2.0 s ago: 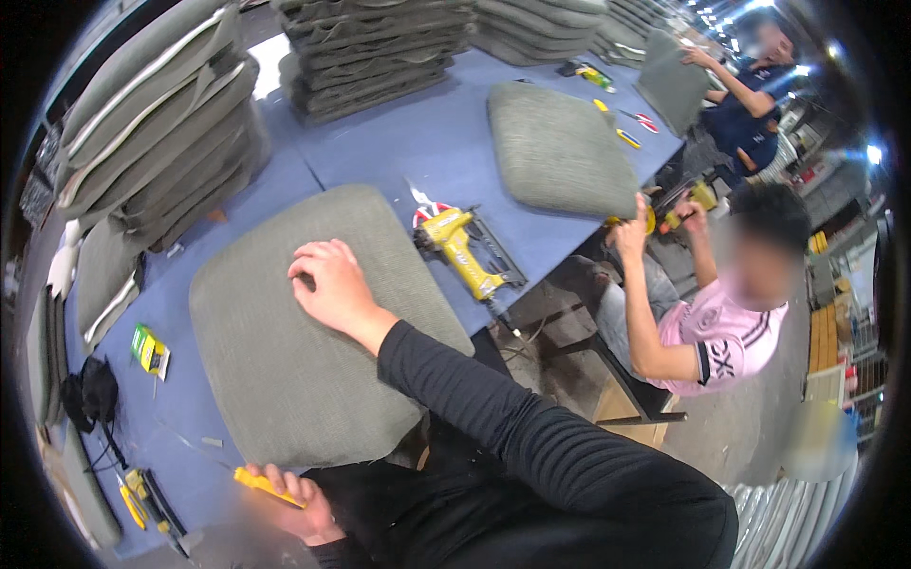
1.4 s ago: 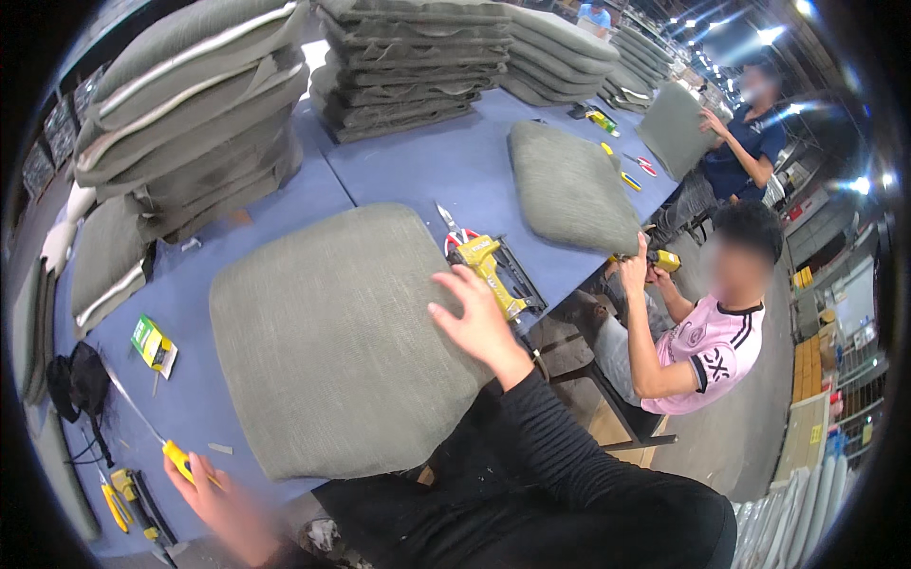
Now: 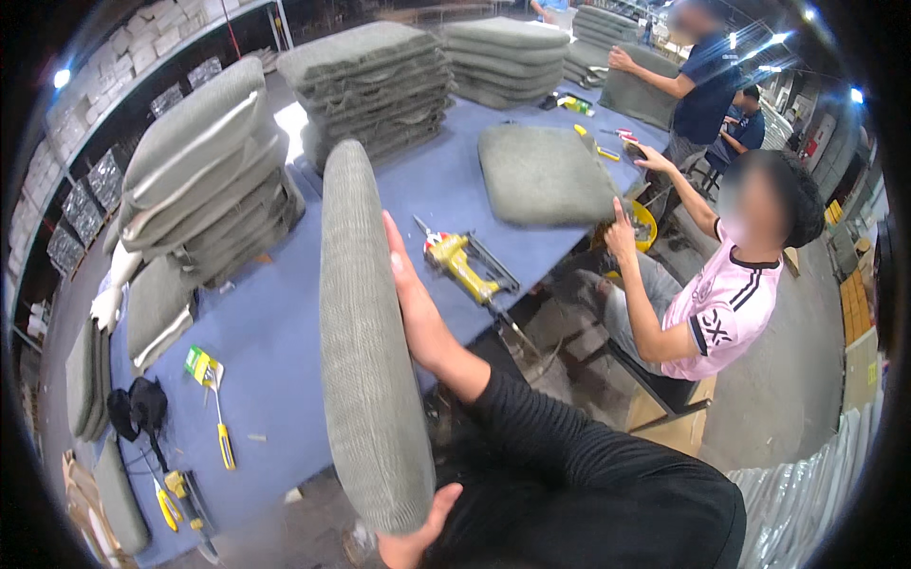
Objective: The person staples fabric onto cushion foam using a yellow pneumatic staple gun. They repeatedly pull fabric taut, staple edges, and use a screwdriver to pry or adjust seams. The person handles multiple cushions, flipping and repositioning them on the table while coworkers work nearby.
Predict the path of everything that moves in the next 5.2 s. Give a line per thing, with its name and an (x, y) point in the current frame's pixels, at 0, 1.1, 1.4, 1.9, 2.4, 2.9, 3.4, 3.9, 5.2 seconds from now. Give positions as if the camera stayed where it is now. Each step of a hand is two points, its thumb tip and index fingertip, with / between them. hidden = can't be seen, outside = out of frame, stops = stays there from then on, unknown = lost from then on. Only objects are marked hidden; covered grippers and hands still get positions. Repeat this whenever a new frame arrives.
gray-green fabric cushion: (370, 341) (390, 347) (411, 336) (396, 344) (355, 352) (349, 400) (355, 375) (341, 346) (318, 345)
left hand: (452, 491)/(372, 454) (268, 305)/(254, 243) (297, 304)/(289, 265) (270, 327)/(258, 302) (202, 220)/(215, 177) (199, 264)/(196, 223) (271, 378)/(269, 341) (252, 381)/(233, 338) (156, 314)/(161, 263)
right hand: (400, 257)/(390, 219) (362, 225)/(331, 191) (372, 200)/(357, 165) (377, 168)/(362, 132) (270, 161)/(267, 151) (263, 208)/(269, 195) (366, 305)/(352, 272) (385, 268)/(348, 215) (415, 436)/(421, 411)

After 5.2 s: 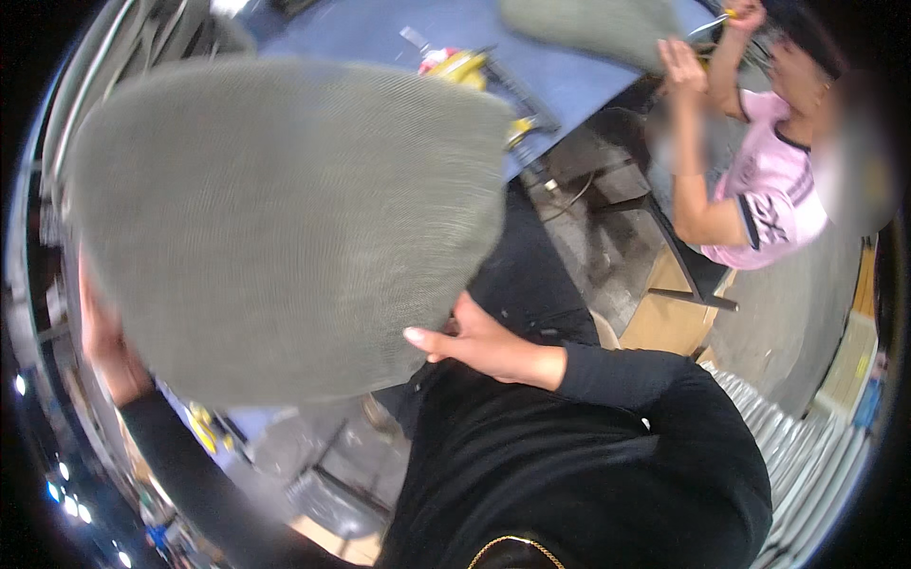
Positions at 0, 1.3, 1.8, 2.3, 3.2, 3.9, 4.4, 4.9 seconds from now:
gray-green fabric cushion: (285, 228) (364, 245) (254, 216) (144, 220) (182, 229) (155, 220) (194, 244) (205, 217)
yellow pneumatic staple gun: (484, 88) (484, 88) (484, 88) (484, 88) (484, 88) (484, 88) (477, 84) (452, 66)
left hand: (101, 302)/(88, 240) (274, 183)/(252, 189) (221, 194)/(250, 209) (104, 203)/(122, 198) (166, 252)/(168, 216) (135, 220)/(146, 226) (185, 214)/(178, 197) (195, 208)/(182, 185)
right hand: (410, 335)/(421, 283) (433, 313)/(427, 316) (207, 275)/(199, 252) (110, 213)/(144, 250) (152, 258)/(191, 299) (138, 225)/(183, 270) (498, 105)/(488, 67) (444, 79)/(443, 59)

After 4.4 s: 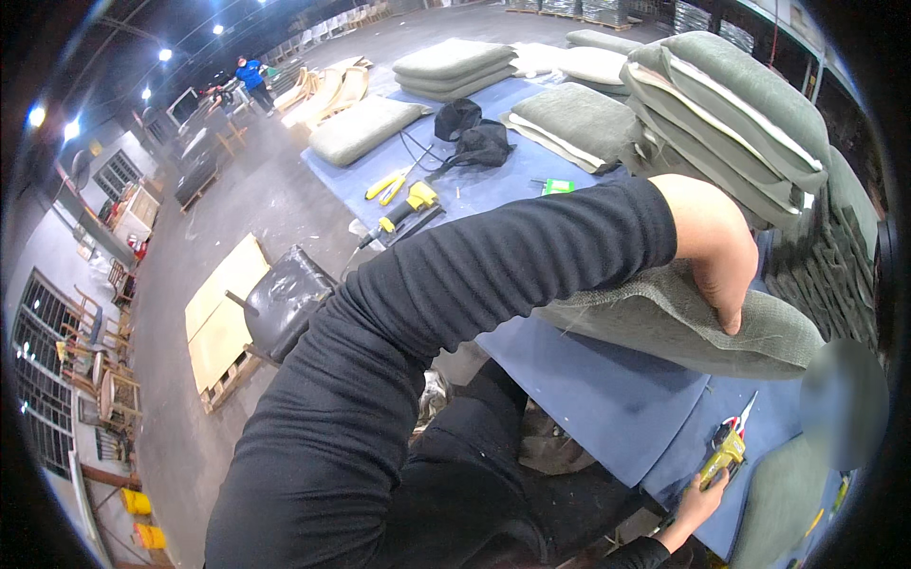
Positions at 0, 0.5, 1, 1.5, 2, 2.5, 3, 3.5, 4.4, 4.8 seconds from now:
gray-green fabric cushion: (683, 316) (703, 332) (714, 326) (719, 329) (716, 339) (722, 328) (739, 340) (749, 396) (738, 284) (735, 281)
yellow pneumatic staple gun: (722, 459) (743, 454) (707, 429) (691, 415) (689, 425) (706, 404) (705, 450) (754, 438) stops
left hand: (723, 338)/(712, 290) (720, 340)/(719, 294) (699, 310)/(711, 284) (684, 298)/(705, 272) (687, 313)/(691, 288) (689, 303)/(706, 272) (696, 344)/(699, 288) (680, 410)/(711, 350) (782, 270)/(758, 263) (776, 277)/(751, 253)
right hand: (705, 477)/(734, 463) (735, 452)/(746, 443) (647, 429)/(692, 406) (633, 410)/(690, 380) (633, 420)/(679, 391) (654, 403)/(688, 378) (682, 465)/(714, 447) (755, 423)/(763, 396) (773, 281)/(740, 315) (765, 280)/(736, 309)

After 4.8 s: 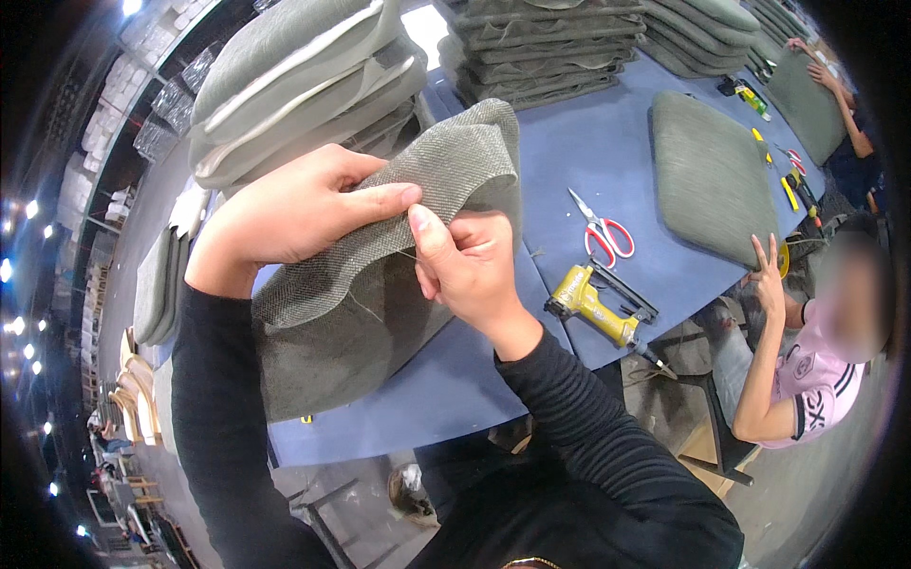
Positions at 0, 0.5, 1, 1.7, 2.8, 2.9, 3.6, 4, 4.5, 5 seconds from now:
gray-green fabric cushion: (384, 270) (396, 275) (424, 305) (438, 316) (339, 311) (337, 313) (433, 422) (385, 393) (335, 371) (441, 401)
yellow pneumatic staple gun: (598, 303) (595, 302) (584, 309) (544, 364) (556, 346) stops
left hand: (411, 201)/(377, 210) (418, 207)/(388, 202) (459, 250)/(419, 227) (441, 281)/(419, 235) (292, 433)/(253, 392) (306, 428)/(262, 387) (419, 504)/(382, 468) (340, 521)/(326, 420) (229, 351)/(318, 288) (384, 387)/(428, 307)
right hand: (409, 218)/(422, 277) (606, 323)/(611, 287) (588, 324)/(590, 293) (514, 401)/(527, 337) (515, 320)/(504, 289) (493, 336)/(480, 304) (499, 463)/(486, 387) (350, 458)/(343, 432) (324, 413)/(332, 416) (444, 471)/(425, 377)

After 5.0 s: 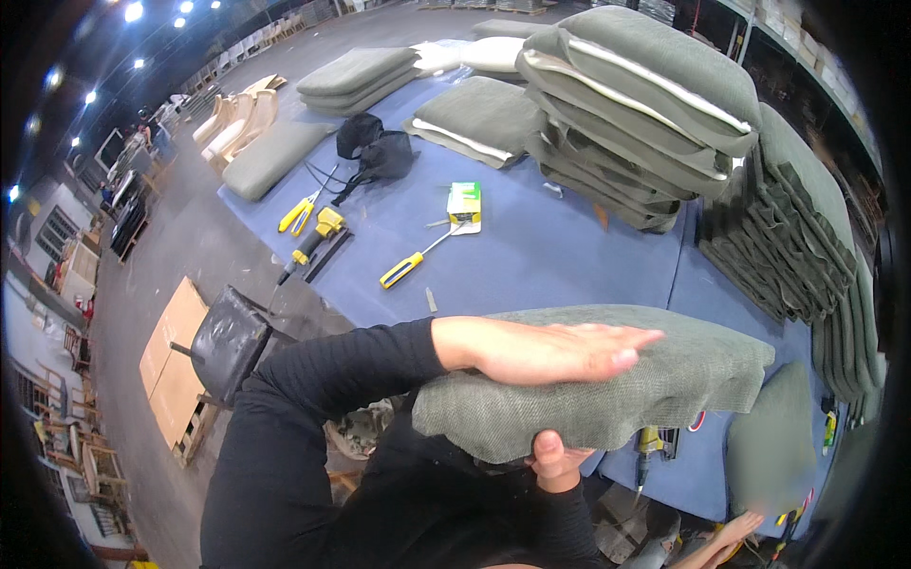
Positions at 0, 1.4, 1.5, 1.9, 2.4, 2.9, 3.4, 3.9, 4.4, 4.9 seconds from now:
gray-green fabric cushion: (595, 387) (581, 415) (590, 399) (599, 261) (570, 246) (599, 258) (600, 277) (604, 298) (609, 300) (593, 281)
yellow pneumatic staple gun: (655, 441) (655, 441) (655, 441) (655, 441) (655, 441) (657, 394) (619, 414) (561, 399) (555, 400) (605, 388)
left hand: (619, 343)/(635, 325) (561, 376)/(577, 352) (560, 342)/(573, 340) (543, 219)/(512, 222) (530, 191)/(502, 190) (543, 216)/(523, 202) (528, 248)/(527, 215) (510, 272)/(522, 232) (504, 286)/(506, 251) (524, 277)/(513, 213)
right hand: (542, 434)/(578, 360) (550, 465)/(568, 410) (559, 430)/(564, 380) (541, 232)/(523, 292) (591, 319)/(597, 305) (645, 403)/(664, 390) (542, 413)/(586, 369) (509, 400)/(530, 380) (499, 410)/(536, 371) (566, 385)/(579, 357)

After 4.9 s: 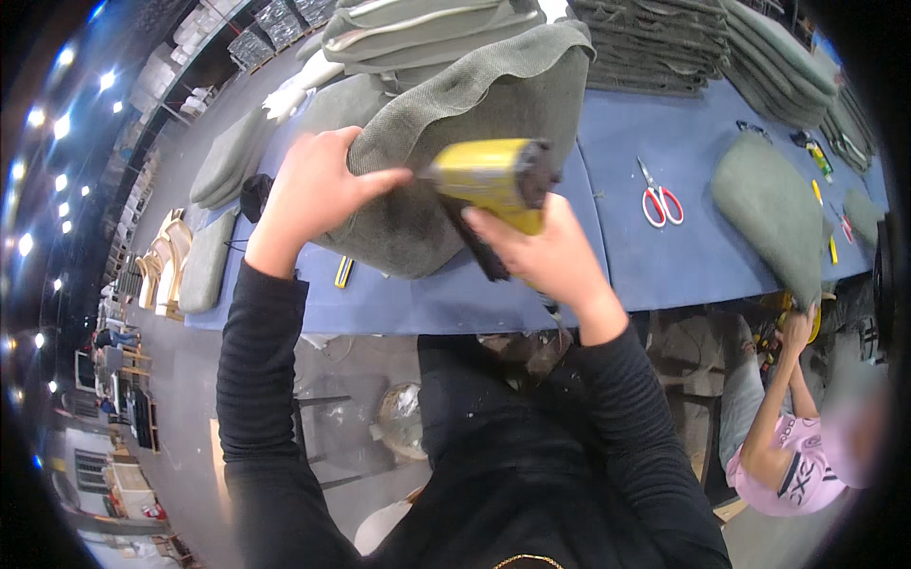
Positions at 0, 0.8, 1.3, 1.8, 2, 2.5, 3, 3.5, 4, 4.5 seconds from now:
gray-green fabric cushion: (448, 142) (569, 276) (478, 98) (463, 237) (463, 235) (472, 244) (484, 257) (493, 248) (481, 250) (487, 245)
yellow pneumatic staple gun: (491, 192) hidden hidden (650, 236) stops
left hand: (391, 174)/(358, 142) (410, 273)/(397, 250) (375, 265)/(377, 264) (396, 329)/(407, 323) (389, 309)/(408, 310) (408, 329)/(423, 339) (425, 308)/(416, 303) (591, 287)/(577, 279) (582, 268)/(562, 268) (582, 263)/(560, 264)
right hand: (479, 224)/(480, 201) (670, 248)/(660, 239) (559, 225)/(596, 158) (610, 506)/(585, 544) (637, 505)/(595, 520) (736, 487)/(706, 478) (756, 544)/outside (636, 293)/(639, 274) (620, 225)/(586, 199) (620, 232)/(589, 206)

